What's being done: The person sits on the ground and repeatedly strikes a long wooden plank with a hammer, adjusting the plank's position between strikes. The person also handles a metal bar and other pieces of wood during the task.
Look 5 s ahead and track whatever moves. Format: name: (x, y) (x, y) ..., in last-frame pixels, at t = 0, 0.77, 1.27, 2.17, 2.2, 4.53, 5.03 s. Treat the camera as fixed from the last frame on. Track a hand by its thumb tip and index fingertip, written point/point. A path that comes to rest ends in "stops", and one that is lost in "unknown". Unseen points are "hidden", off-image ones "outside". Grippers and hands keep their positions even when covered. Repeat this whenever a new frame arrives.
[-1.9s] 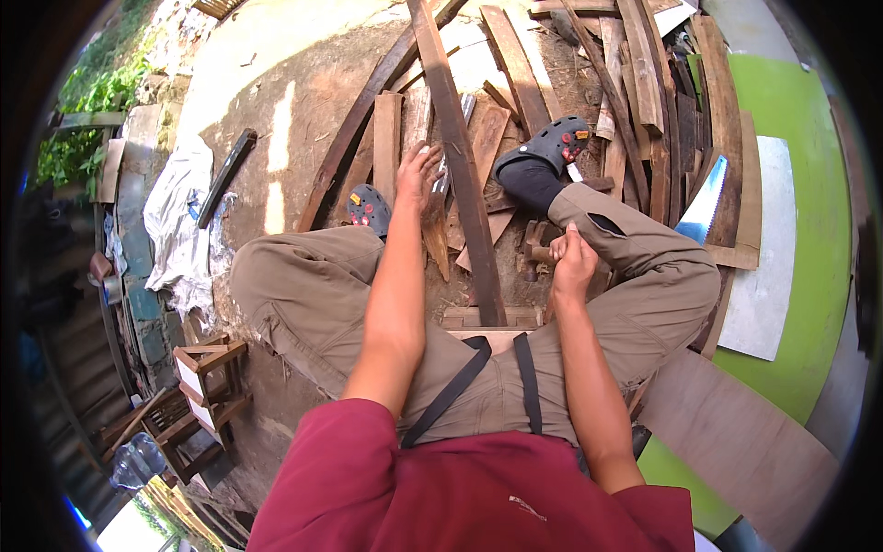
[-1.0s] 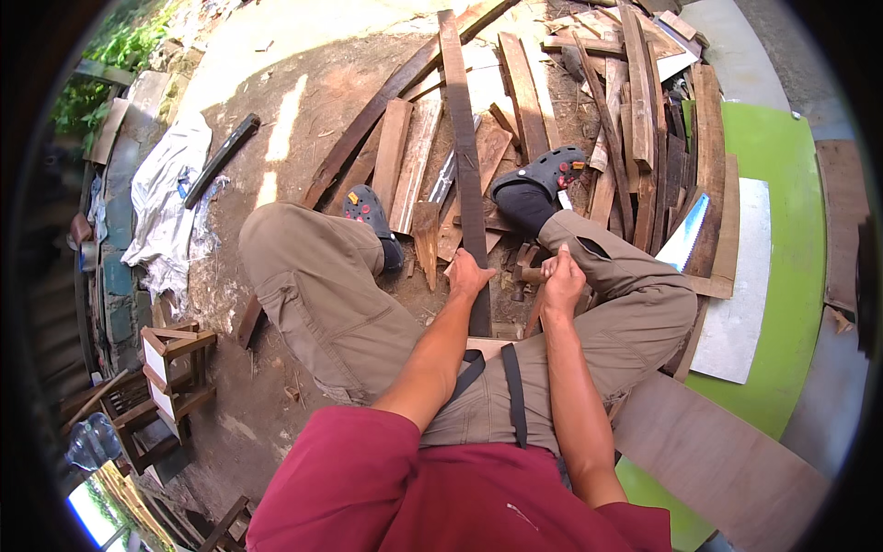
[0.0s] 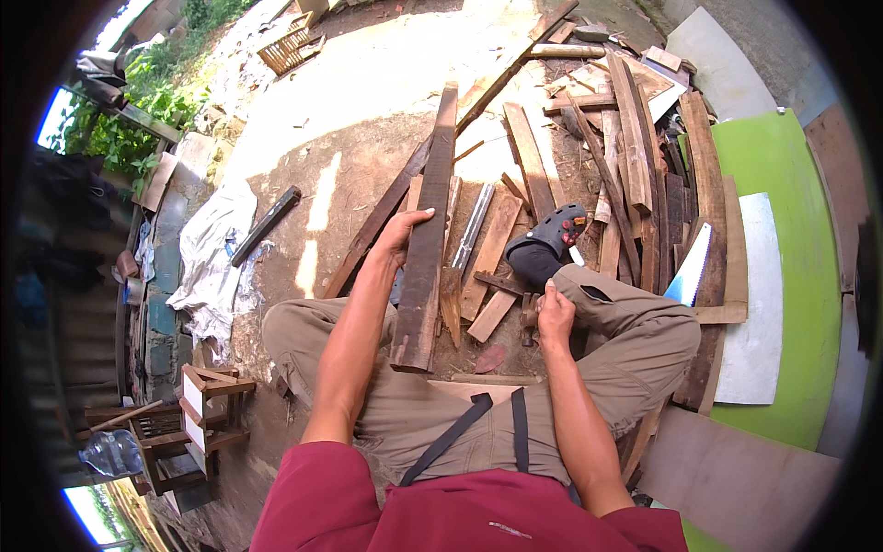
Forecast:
long dark wooden plank: (433, 204) (293, 203) (253, 125) (329, 150) (339, 154) hidden hidden
claw hammer with wooden handle: (539, 313) (535, 322) (539, 325) (541, 325) (542, 330) (546, 302) (539, 277)
left hand: (429, 210)/(434, 217) (225, 265)/(241, 224) (164, 134)/(185, 119) unknown
right hand: (549, 279)/(538, 304) (548, 278)/(539, 304) (553, 279)/(542, 302) (560, 283)/(548, 308) (562, 283)/(550, 308) (563, 268)/(552, 289) (546, 254)/(539, 274)

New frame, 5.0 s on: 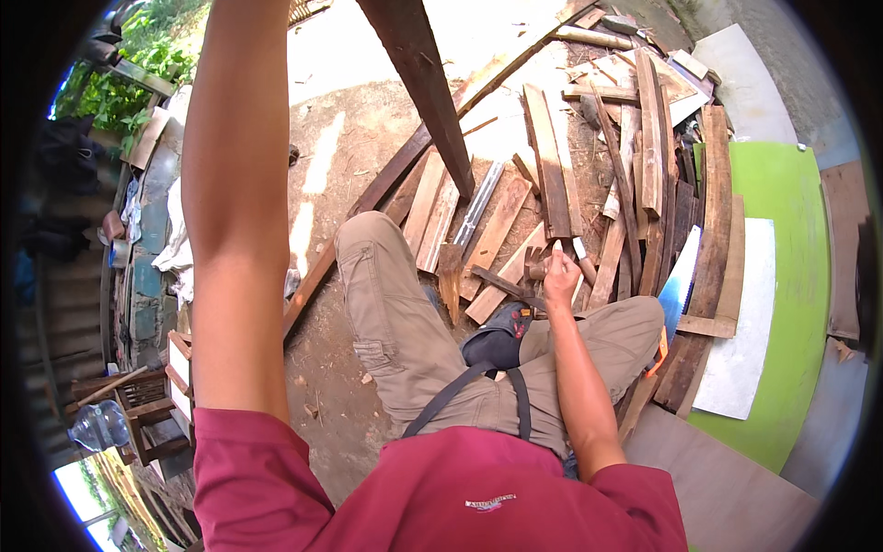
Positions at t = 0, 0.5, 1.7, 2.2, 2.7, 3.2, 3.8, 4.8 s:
long dark wooden plank: hidden (407, 43) outside outside outside outside outside outside
claw hammer with wooden handle: (546, 269) (535, 256) (487, 109) (495, 122) (506, 105) (497, 105) (494, 109) (527, 125)
right hand: (556, 247)/(546, 266) (543, 238)/(533, 256) (479, 131)/(491, 110) (497, 140)/(507, 129) (496, 117)/(509, 104) (488, 119)/(500, 109) (475, 112)/(486, 111) (503, 135)/(519, 150)

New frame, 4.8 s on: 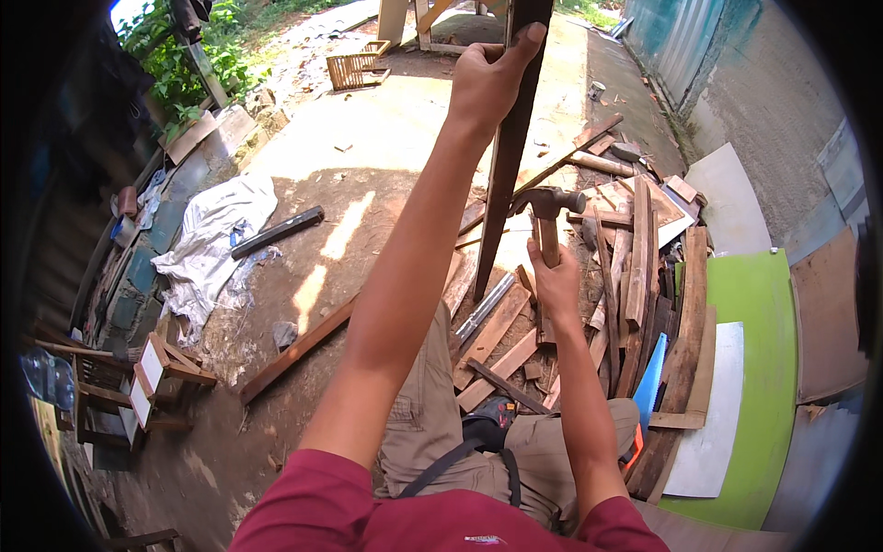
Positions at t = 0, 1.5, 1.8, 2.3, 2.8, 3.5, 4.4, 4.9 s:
long dark wooden plank: (516, 110) (506, 150) (331, 197) (264, 357) (249, 372) stops
claw hammer with wooden handle: (549, 236) (537, 319) (491, 322) (412, 383) (368, 355) (377, 349) (373, 359) (368, 373)
left hand: (539, 39)/(514, 62) (527, 60)/(520, 75) (255, 177)/(322, 142) (184, 408)/(205, 349) (195, 400)/(216, 365) stops
right hand: (531, 241)/(538, 256) (546, 306)/(514, 324) (486, 311)/(468, 318) (403, 386)/(396, 376) (360, 354)/(359, 357) (368, 349)/(367, 350) (365, 359)/(365, 362) (358, 372)/(359, 375)

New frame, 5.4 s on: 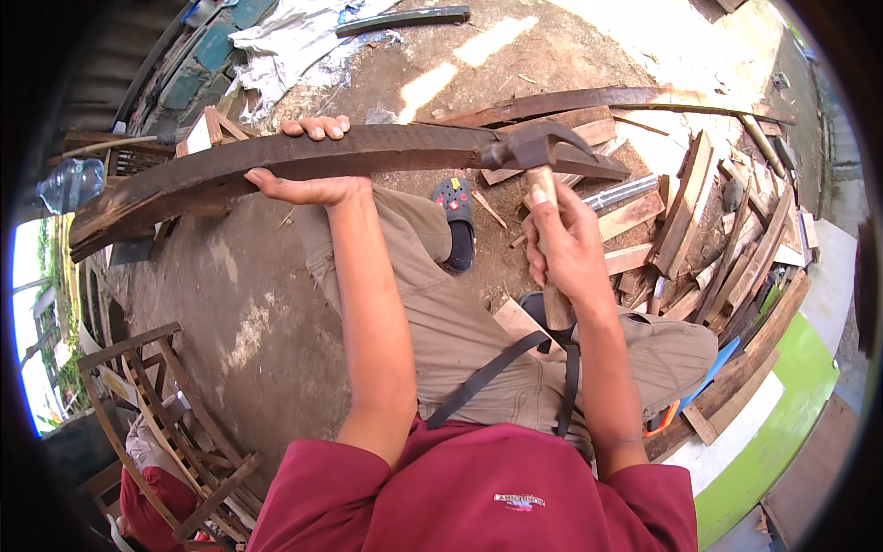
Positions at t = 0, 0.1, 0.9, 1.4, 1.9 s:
long dark wooden plank: (350, 152) (353, 149) (351, 150) (355, 147) (358, 116)
claw hammer with wooden handle: (544, 197) (559, 190) (519, 212) (504, 226) (532, 218)
left hand: (241, 188)/(294, 132) (243, 188)/(296, 131) (244, 187)/(297, 131) (244, 178)/(298, 125) (291, 85)/(290, 101)
right hand: (536, 193)/(526, 202) (550, 182)/(537, 190) (510, 205)/(502, 213) (495, 219)/(488, 217) (525, 222)/(537, 193)

